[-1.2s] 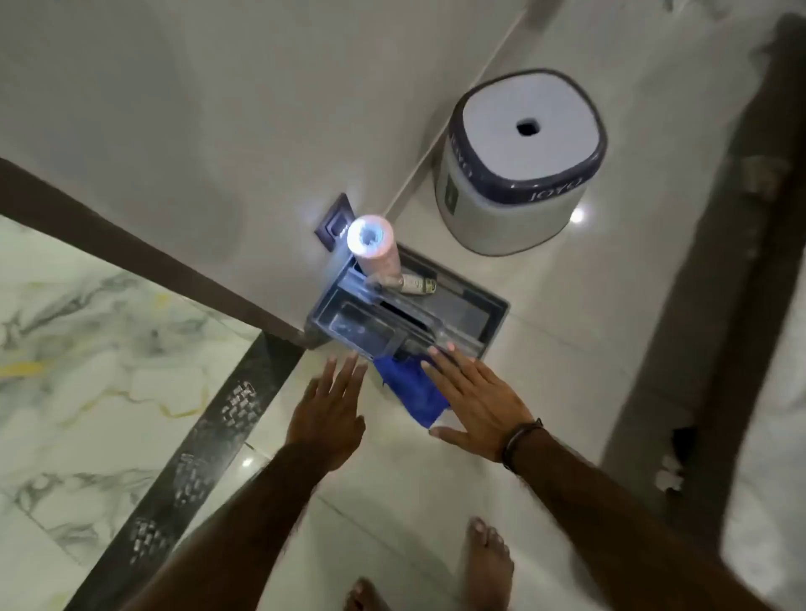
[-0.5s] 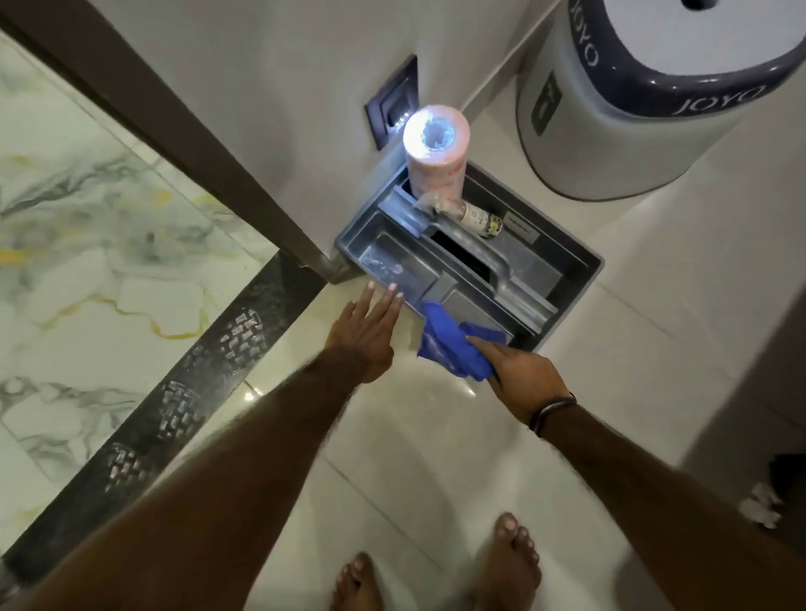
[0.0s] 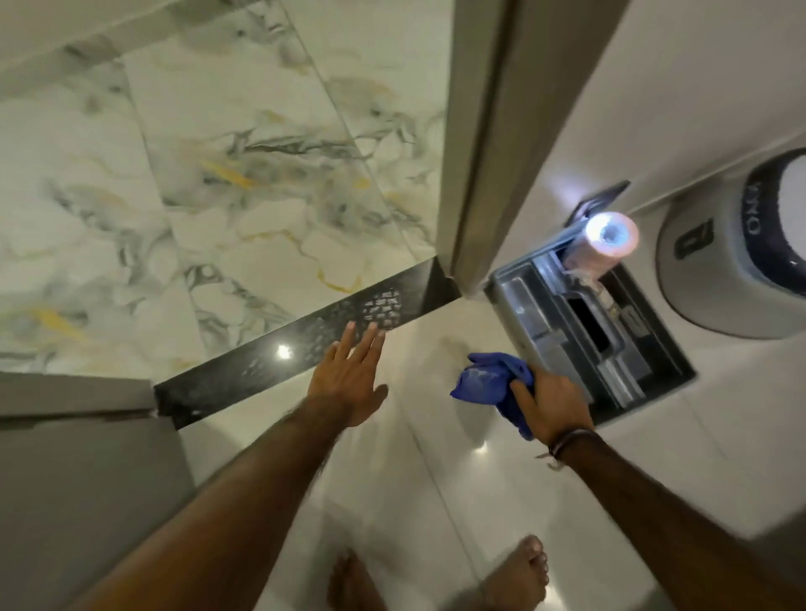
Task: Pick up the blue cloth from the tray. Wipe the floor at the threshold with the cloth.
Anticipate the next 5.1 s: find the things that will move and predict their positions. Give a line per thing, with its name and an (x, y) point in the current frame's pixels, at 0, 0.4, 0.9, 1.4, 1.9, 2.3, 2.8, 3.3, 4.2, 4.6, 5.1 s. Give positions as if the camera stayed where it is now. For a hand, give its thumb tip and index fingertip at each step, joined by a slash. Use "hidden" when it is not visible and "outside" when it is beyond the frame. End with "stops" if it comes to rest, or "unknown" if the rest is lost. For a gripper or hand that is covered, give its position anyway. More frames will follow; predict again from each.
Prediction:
blue cloth: (495, 384) (409, 313) (390, 303) (369, 311) (304, 337) (234, 377) (190, 398) (297, 344) (423, 283) (362, 316) (259, 362)
left hand: (390, 381)/(379, 326) (302, 400)/(287, 358) (328, 406)/(305, 383) (328, 408)/(306, 385) (302, 424)/(274, 405) (270, 451)/(238, 437) (244, 455)/(205, 452) (281, 432)/(252, 418) (348, 385)/(320, 366) (333, 400)/(304, 382) (283, 441)/(253, 426)
right hand: (515, 379)/(517, 378) (418, 295)/(429, 291) (387, 322)/(397, 304) (359, 324)/(359, 299) (296, 353)/(290, 331) (229, 395)/(217, 378) (184, 422)/(176, 403) (290, 362)/(282, 342) (420, 293)/(421, 272) (353, 330)/(345, 309) (246, 384)/(235, 367)

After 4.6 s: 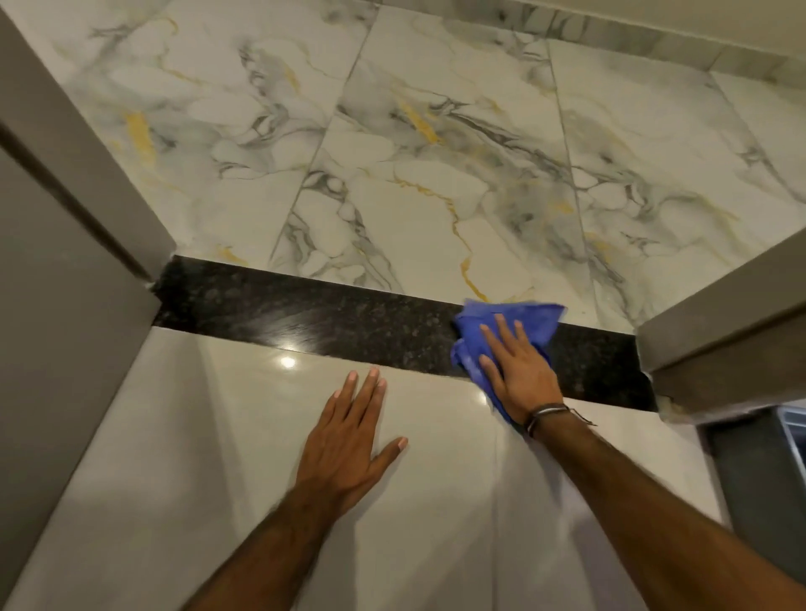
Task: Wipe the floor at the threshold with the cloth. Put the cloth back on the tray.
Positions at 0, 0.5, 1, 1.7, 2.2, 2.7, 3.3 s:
blue cloth: (505, 345) (327, 311) (211, 298) (402, 339) (598, 359) (663, 392) outside
left hand: (402, 435)/(377, 377) (285, 446)/(259, 392) (216, 436)/(175, 388) (377, 422)/(355, 364) (452, 434)/(440, 374) (575, 463)/(558, 381) outside
right hand: (483, 353)/(486, 320) (295, 327)/(296, 296) (192, 317)/(197, 285) (401, 357)/(398, 323) (586, 372)/(594, 349) (721, 403)/(690, 402) outside

